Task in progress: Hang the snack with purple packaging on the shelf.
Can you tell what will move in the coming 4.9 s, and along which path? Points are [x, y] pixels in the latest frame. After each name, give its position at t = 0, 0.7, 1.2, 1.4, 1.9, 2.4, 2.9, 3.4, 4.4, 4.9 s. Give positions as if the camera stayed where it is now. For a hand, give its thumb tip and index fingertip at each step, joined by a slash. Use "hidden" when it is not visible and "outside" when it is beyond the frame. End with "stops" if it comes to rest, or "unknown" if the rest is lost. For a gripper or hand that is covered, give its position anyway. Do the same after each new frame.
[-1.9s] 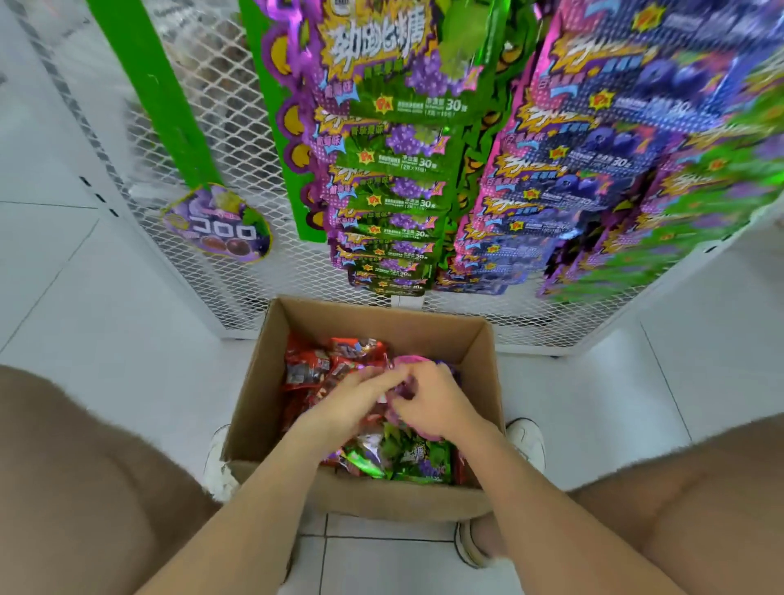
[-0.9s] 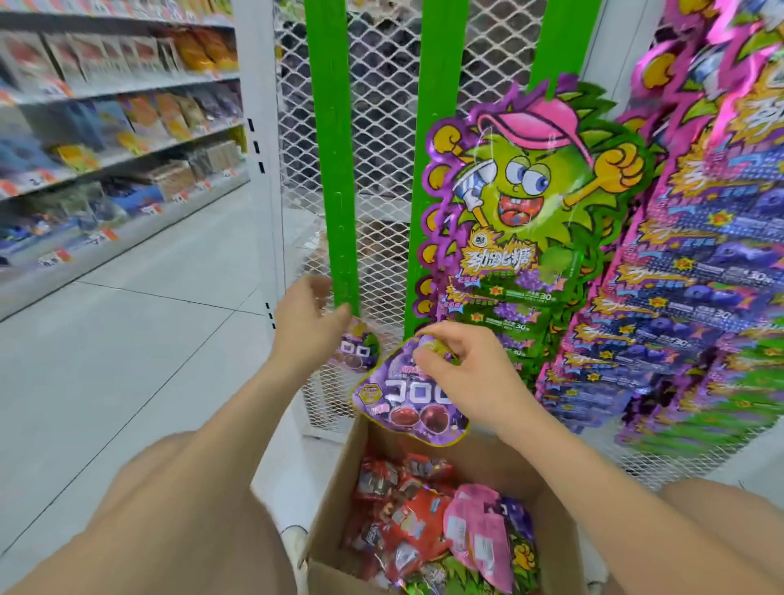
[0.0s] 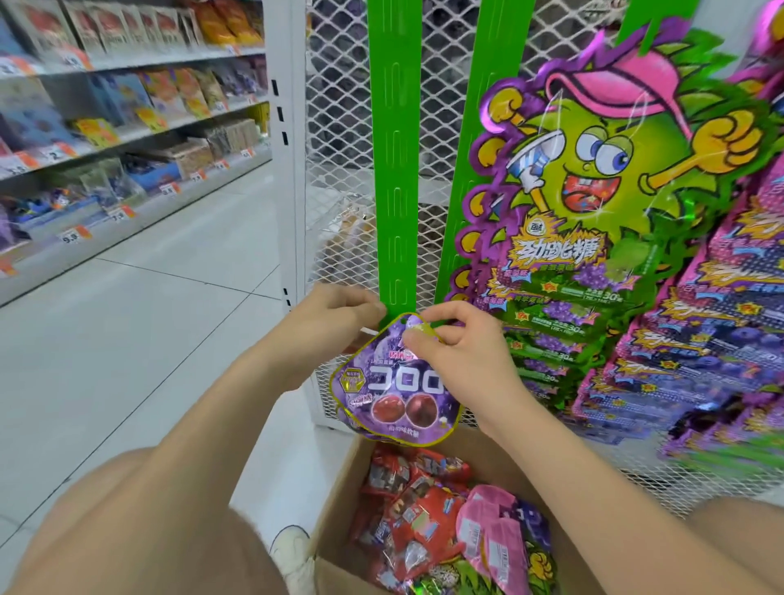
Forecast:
purple grape gummy pouch with pink back: [398, 384] [391, 375] [395, 398] [396, 372] [393, 381] [395, 383] [374, 333] stops
purple grape gummy pouch with pink back: [502, 548] [502, 548] [502, 548] [502, 548] [502, 548] [502, 548] [502, 548] [498, 546] [480, 457] [454, 447]
left hand: [380, 317]/[385, 326] [395, 306]/[392, 335] [396, 306]/[408, 331] [398, 307]/[401, 337] [410, 313]/[402, 340] [413, 308]/[397, 341] [387, 321]/[384, 328] [430, 517]/[422, 526] [474, 486]/[468, 461] [465, 401]/[455, 402]
right hand: [406, 333]/[421, 321] [407, 328]/[427, 322] [412, 343]/[431, 344] [419, 322]/[437, 325] [416, 331]/[435, 332] [418, 333]/[437, 336] [440, 368]/[441, 357] [509, 553]/[510, 553] [509, 488]/[494, 462] [468, 427]/[463, 404]

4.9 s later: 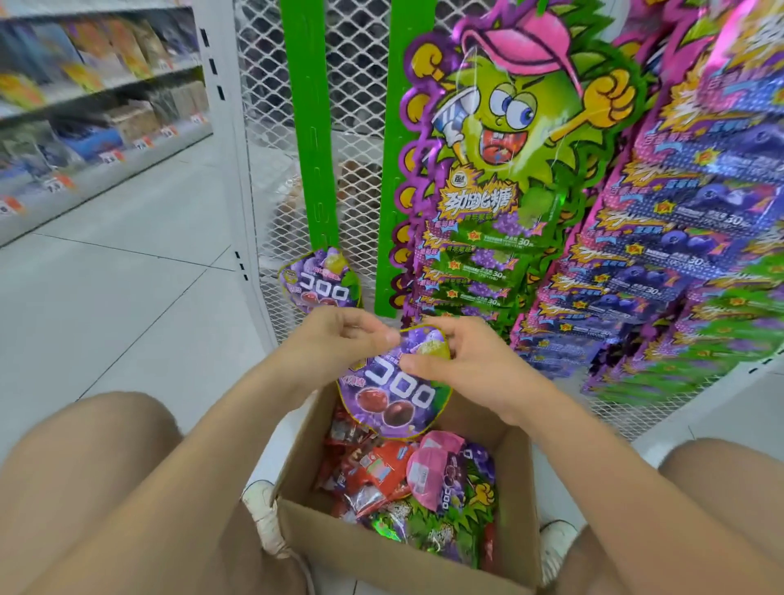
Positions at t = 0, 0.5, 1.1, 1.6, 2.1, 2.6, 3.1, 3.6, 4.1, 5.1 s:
purple grape gummy pouch with pink back: [394, 383] [388, 327] [368, 316] [344, 288] [347, 292] [353, 298] [322, 265] stops
purple grape gummy pouch with pink back: [429, 469] [429, 469] [429, 469] [429, 469] [429, 469] [429, 469] [429, 469] [429, 469] [428, 456] [399, 340]
left hand: [399, 338]/[393, 342] [352, 326]/[350, 317] [333, 234]/[305, 210] [327, 205]/[333, 221] [336, 216]/[350, 254] [340, 230]/[352, 260] [329, 301]/[316, 248] [381, 466]/[380, 470] [387, 474]/[395, 473] [369, 360]/[372, 351]
right hand: [403, 361]/[400, 343] [407, 287]/[400, 295] [368, 274]/[378, 295] [352, 231]/[360, 254] [359, 231]/[370, 262] [363, 241]/[376, 268] [404, 306]/[403, 307] [453, 488]/[456, 478] [431, 486]/[432, 463] [431, 294]/[421, 312]

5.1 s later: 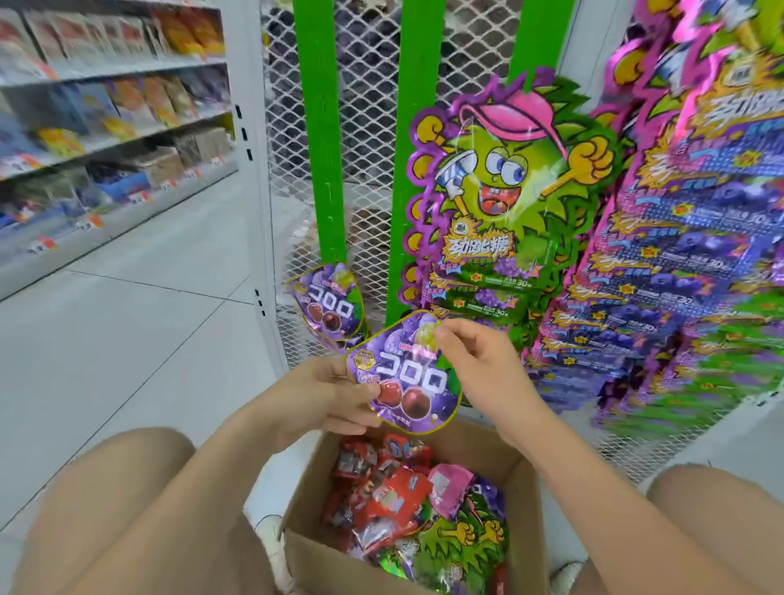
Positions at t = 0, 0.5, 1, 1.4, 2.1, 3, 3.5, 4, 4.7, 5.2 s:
purple grape gummy pouch with pink back: [407, 374] [365, 311] [338, 284] [345, 297] [347, 299] [322, 278] stops
purple grape gummy pouch with pink back: [450, 488] [450, 488] [450, 488] [450, 488] [450, 488] [450, 488] [447, 487] [432, 478] [384, 359] [378, 315]
left hand: [379, 394]/[382, 385] [335, 246]/[313, 222] [330, 227]/[330, 256] [344, 226]/[348, 254] [340, 215]/[341, 258] unknown
right hand: [437, 331]/[427, 348] [373, 268]/[373, 270] [351, 226]/[363, 254] [359, 237]/[371, 270] [366, 240]/[379, 275] [471, 465]/[472, 479] [437, 517]/[448, 470] [450, 480]/[441, 480] [415, 321]/[414, 348] [404, 272]/[395, 293]

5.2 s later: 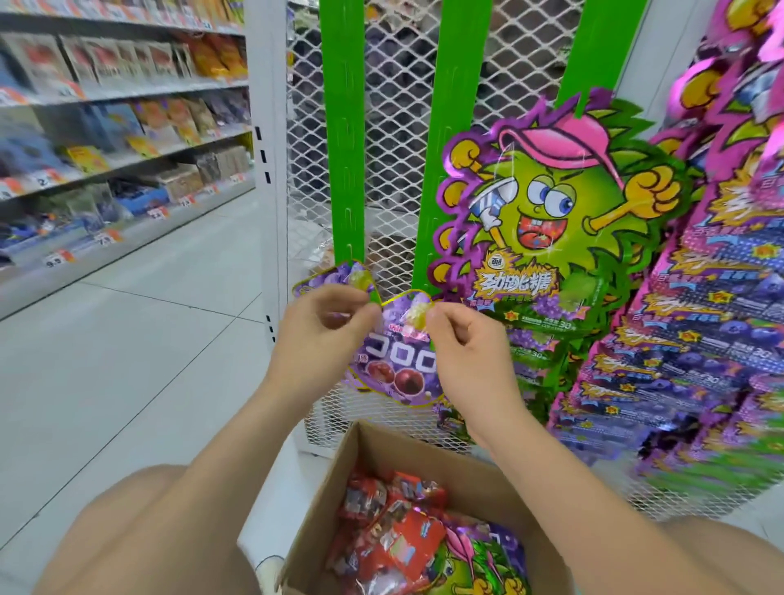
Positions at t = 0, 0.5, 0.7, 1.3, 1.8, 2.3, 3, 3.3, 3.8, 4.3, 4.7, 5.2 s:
purple grape gummy pouch with pink back: [399, 351] [385, 343] [375, 323] [360, 294] [362, 306] [348, 285] stops
green cartoon popping candy packet: [472, 570] [472, 570] [472, 570] [472, 570] [472, 570] [472, 570] [453, 592] [463, 578] [510, 517] [502, 361] [534, 192] [531, 197]
left hand: [374, 307]/[367, 305] [350, 229]/[353, 229] [342, 227]/[355, 240] [364, 222]/[372, 257] [343, 258]/[357, 248] [421, 495]/[416, 497] outside/[399, 563] [399, 569]/[400, 574] [481, 457]/[477, 453] [509, 276]/[511, 276] [544, 68]/[578, 5] [606, 23]/[575, 50]
right hand: [431, 310]/[421, 332] [408, 290]/[408, 304] [400, 262]/[406, 295] [382, 227]/[407, 276] [392, 300]/[397, 305] [463, 477]/[470, 493] [455, 574]/[483, 561] [452, 538]/[482, 508] [512, 462]/[524, 484] [586, 300]/[591, 296] [666, 16]/[670, 32] outside/[680, 14]

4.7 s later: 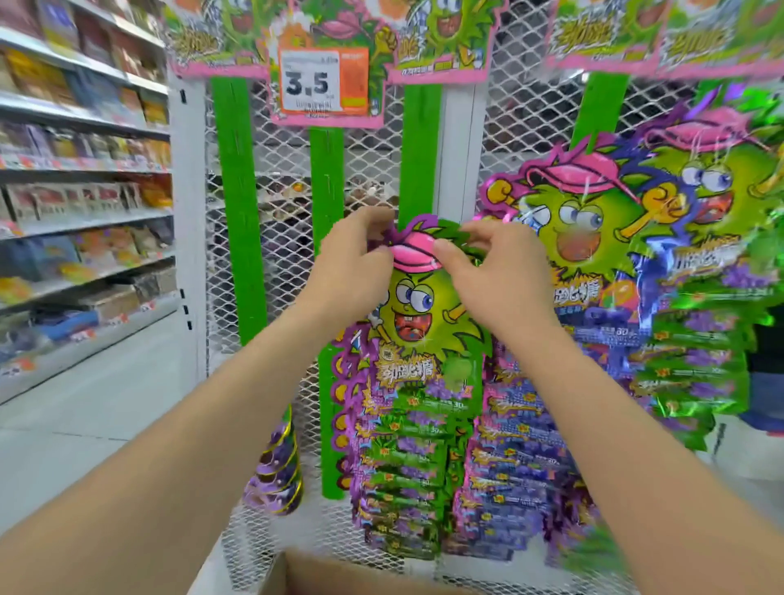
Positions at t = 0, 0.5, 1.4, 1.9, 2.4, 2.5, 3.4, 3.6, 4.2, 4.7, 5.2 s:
green cartoon popping candy packet: [419, 313] [424, 306] [428, 315] [411, 364] stops
green cartoon popping candy packet: hidden hidden hidden hidden outside outside outside [389, 570] [422, 272] [440, 250] [448, 260]
left hand: [376, 260]/[394, 223] [410, 234]/[397, 246] [409, 222]/[397, 251] [397, 340]/[404, 321] outside outside [364, 556]/[361, 546] [369, 515]/[371, 510] [386, 211]/[394, 172] [401, 194]/[403, 157] [419, 180]/[429, 190]
right hand: [432, 240]/[442, 243] [435, 224]/[446, 232] [439, 217]/[454, 239] [432, 374]/[420, 365] outside outside outside [409, 521]/[415, 521] [442, 196]/[448, 204] [444, 166]/[447, 172] [447, 160]/[449, 169]

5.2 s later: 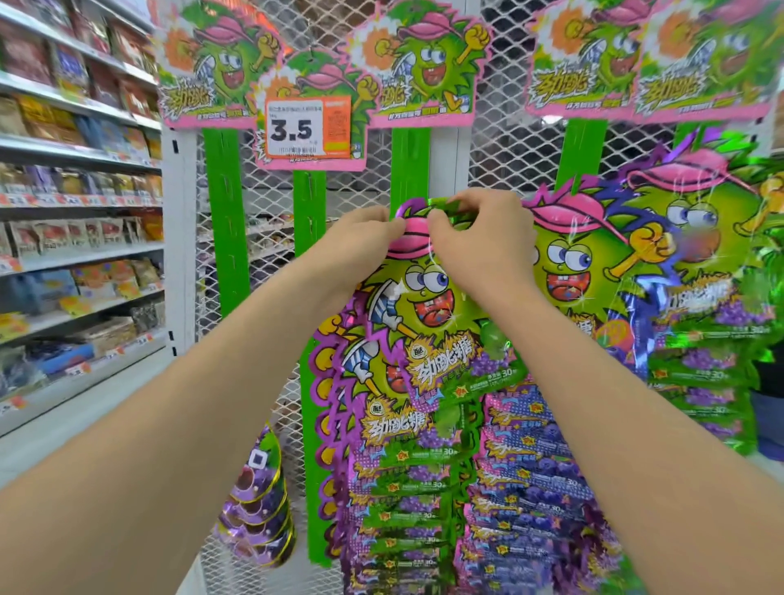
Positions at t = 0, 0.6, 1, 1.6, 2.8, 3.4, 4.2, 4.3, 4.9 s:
green cartoon popping candy packet: [439, 301] [412, 315] stops
left hand: [405, 225]/[416, 234] [377, 299]/[382, 250] outside outside outside outside outside outside [311, 592]/outside
right hand: [432, 207]/[434, 215] [439, 301]/[435, 270] outside outside outside outside outside outside outside

